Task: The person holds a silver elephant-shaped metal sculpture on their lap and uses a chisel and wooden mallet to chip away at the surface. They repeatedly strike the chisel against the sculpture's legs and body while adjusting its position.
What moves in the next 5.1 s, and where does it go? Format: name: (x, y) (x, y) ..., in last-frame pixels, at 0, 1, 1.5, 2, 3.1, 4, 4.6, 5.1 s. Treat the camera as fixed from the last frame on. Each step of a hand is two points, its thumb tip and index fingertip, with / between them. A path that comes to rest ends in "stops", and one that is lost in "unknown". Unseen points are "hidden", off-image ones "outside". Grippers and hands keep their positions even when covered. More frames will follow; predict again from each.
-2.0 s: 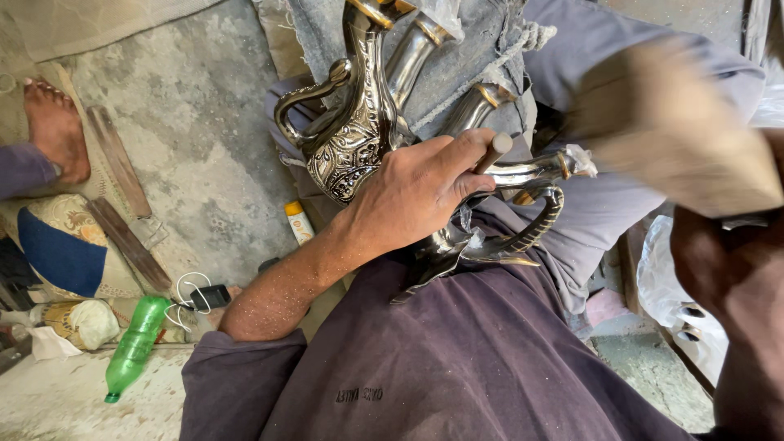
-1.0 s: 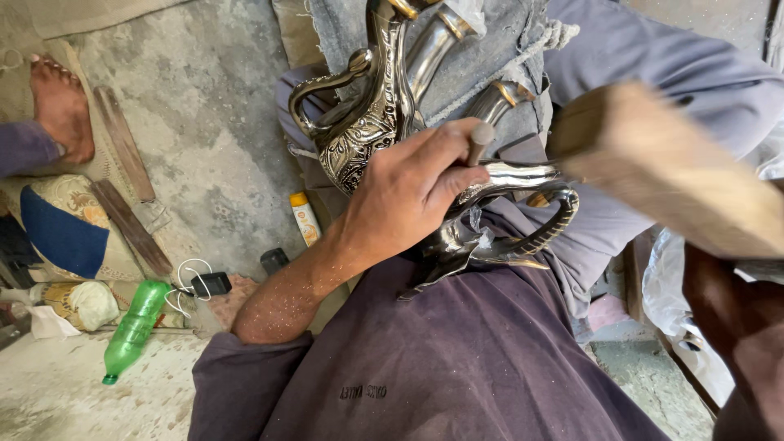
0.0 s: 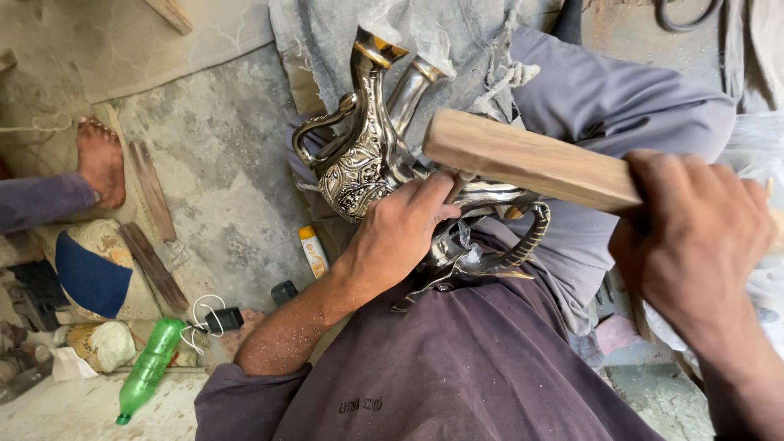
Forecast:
wooden mallet block: (576, 172) (591, 192) (596, 184) (685, 172) (701, 197) (705, 203) (602, 204) (590, 208)
metal chisel: (454, 189) (453, 201) (452, 207) (463, 202) (471, 205) (475, 203) (478, 198) (467, 192)
left hand: (453, 211)/(451, 179) (457, 216)/(455, 187) (450, 216)/(459, 180) (453, 217)/(460, 187) stops
right hand: (618, 207)/(643, 164) (625, 199)/(629, 187) (635, 200)/(636, 179) (630, 200)/(642, 193) (636, 204)/(654, 193) (633, 220)/(645, 209) (627, 233)/(643, 218) (640, 248)/(659, 220)

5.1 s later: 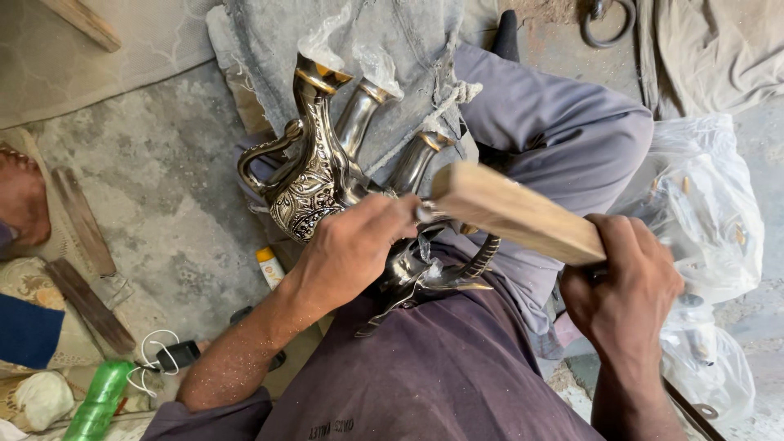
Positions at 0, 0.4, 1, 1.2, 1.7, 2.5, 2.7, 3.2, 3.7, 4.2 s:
wooden mallet block: (533, 220) (626, 177) (539, 164) (601, 145) (521, 164) (613, 190) (627, 229) (501, 237) (515, 233) (582, 251)
metal chisel: (418, 213) (405, 185) (424, 193) (423, 195) (424, 199) (432, 214) (433, 215) (448, 248) (451, 239) (452, 240)
left hand: (407, 227)/(416, 207) (415, 215)/(408, 167) (422, 221)/(427, 183) (420, 224)/(428, 183) (420, 225)/(430, 186) (413, 231)/(434, 199) (414, 231)/(442, 202) (407, 232)/(455, 233) (411, 229)/(455, 229) (404, 232)/(456, 232)
right hand: (579, 255)/(591, 228) (549, 248)/(609, 200) (522, 225)/(567, 192) (527, 217)/(565, 179) (534, 219)/(558, 197) (521, 260)/(567, 244) (517, 281)/(545, 274) (504, 287)/(526, 280) (502, 289)/(526, 284) (513, 289)/(542, 279)

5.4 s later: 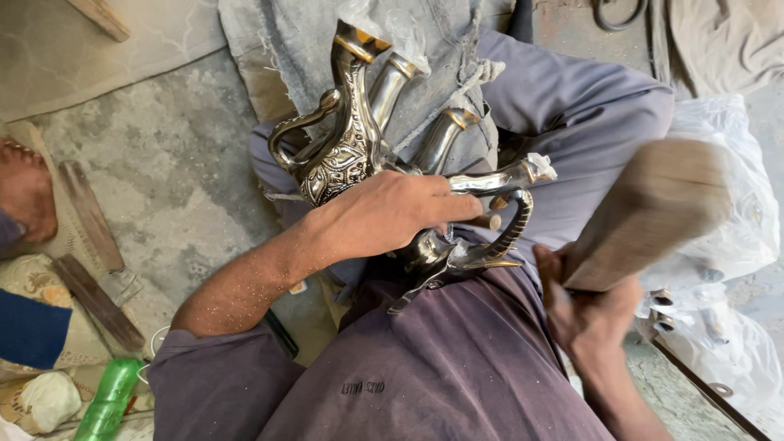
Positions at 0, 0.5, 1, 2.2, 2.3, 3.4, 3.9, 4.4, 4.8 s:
wooden mallet block: (637, 220) (608, 200) (658, 172) (700, 172) (743, 183) (668, 135) outside (727, 105) (722, 126)
metal chisel: (479, 220) (461, 189) (462, 195) (500, 132) (528, 125) (547, 129) (540, 108) (551, 134) (554, 139)
left hand: (435, 217)/(485, 207) (454, 218)/(477, 182) (451, 223)/(466, 183) (503, 162)/(506, 116) (531, 162)/(540, 107) (546, 162)/(542, 124) (545, 144)/(538, 94) (549, 164)/(554, 115) (548, 173)/(552, 133)
right hand: (544, 252)/(563, 252) (552, 245)/(591, 243) (563, 235)/(602, 236) (596, 235)/(629, 226) (608, 230)/(651, 216) (685, 207)/(707, 170) (680, 203)/(731, 175) (692, 190)/(727, 167) (691, 209)/(707, 182)

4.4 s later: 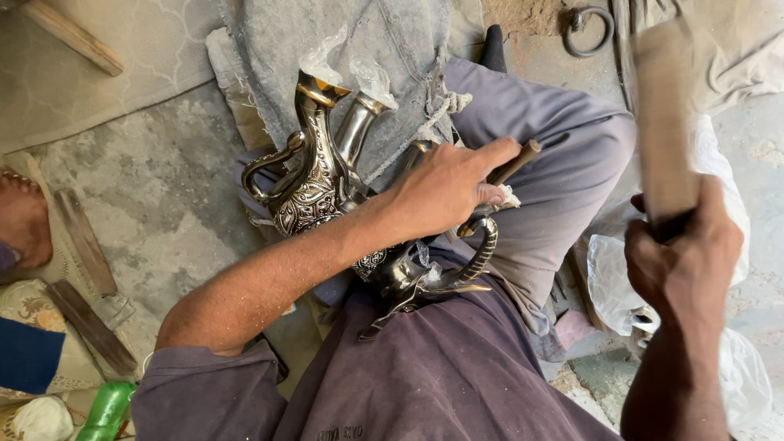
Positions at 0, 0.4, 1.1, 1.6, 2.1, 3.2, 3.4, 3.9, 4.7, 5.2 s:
wooden mallet block: (668, 141) (666, 159) (584, 222) (684, 215) (581, 165) (622, 225) (612, 216) (579, 209) (576, 163) (582, 170)
metal chisel: (507, 169) (509, 175) (520, 210) (514, 182) (483, 171) (516, 215) (512, 191) (513, 200) (471, 178) (465, 182)
left hand: (507, 197)/(509, 151) (505, 206)/(506, 169) (508, 215)/(532, 191) (505, 210)/(520, 169) (490, 197)/(479, 166) (486, 209)/(535, 198) (493, 214)/(530, 176) (488, 212)/(521, 183) (481, 201)/(469, 169) (475, 201)/(462, 171)
right hand: (642, 219)/(671, 199) (643, 237)/(656, 212) (580, 261)/(591, 256) (595, 251)/(626, 230) (629, 205)/(632, 182) (572, 255)/(588, 247) (579, 256)/(598, 246) (576, 254)/(595, 244) (631, 193)/(634, 179) (646, 206)/(656, 178)

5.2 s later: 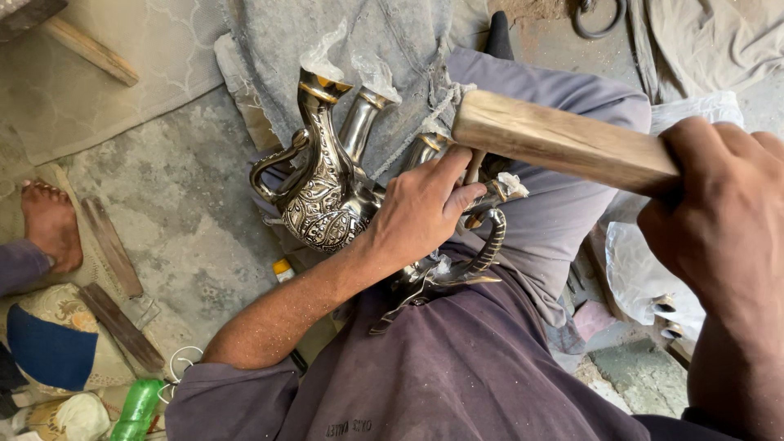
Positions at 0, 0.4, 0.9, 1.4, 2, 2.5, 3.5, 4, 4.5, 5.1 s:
wooden mallet block: (594, 152) (670, 140) (580, 211) (653, 222) (589, 191) (641, 130) (656, 151) (675, 194) (653, 211) (615, 106)
metal chisel: (473, 170) (503, 181) (522, 205) (513, 181) (518, 199) (499, 175) (481, 153) (517, 193) (511, 196) (444, 171)
left hand: (483, 189)/(470, 159) (497, 208)/(507, 172) (499, 199)/(531, 191) (498, 209)/(528, 170) (493, 210)/(530, 180) (495, 198)/(496, 165) (487, 183)/(484, 149) (487, 206)/(527, 177) (488, 209)/(515, 179) (460, 190)/(437, 172)
right hand: (663, 187)/(672, 157) (629, 214)/(645, 196) (568, 249)/(589, 239) (577, 250)/(599, 239) (578, 238)/(602, 221) (611, 211)/(620, 182) (634, 221)/(661, 205) (584, 245)/(614, 225) (562, 242)/(590, 232) (603, 173)/(636, 155)

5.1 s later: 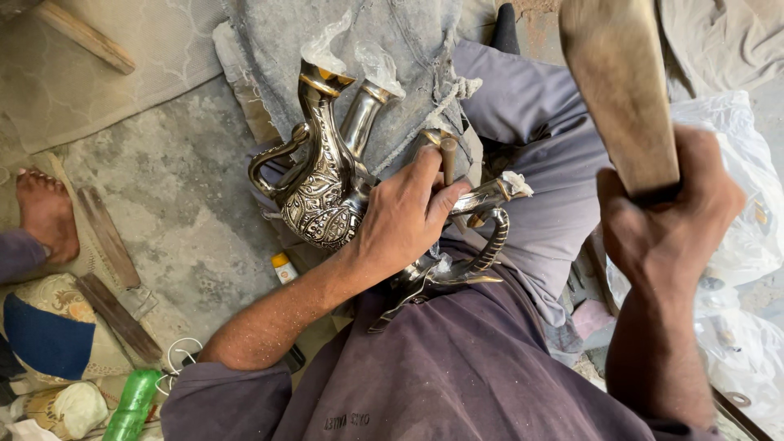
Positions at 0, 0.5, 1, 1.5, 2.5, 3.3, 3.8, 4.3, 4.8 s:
wooden mallet block: (627, 104) (580, 154) (670, 243) (685, 198) (602, 130) (642, 220) (629, 237) (619, 176) (708, 159)
metal chisel: (448, 168) (481, 177) (514, 222) (506, 181) (458, 183) (517, 217) (514, 229) (471, 187) (475, 198)
left hand: (464, 188)/(442, 168) (482, 206)/(481, 166) (491, 213)/(518, 204) (493, 210)/(508, 171) (465, 204)/(460, 165) (484, 212)/(519, 202) (483, 217)/(503, 212) (465, 215)/(477, 166) (463, 218)/(482, 177)
right hand: (612, 173)/(647, 155) (632, 186)/(636, 165) (564, 238)/(586, 234) (590, 228)/(621, 211) (609, 189)/(638, 165) (553, 241)/(572, 237) (557, 227)/(572, 228) (561, 226)/(613, 201) (584, 218)/(603, 203)

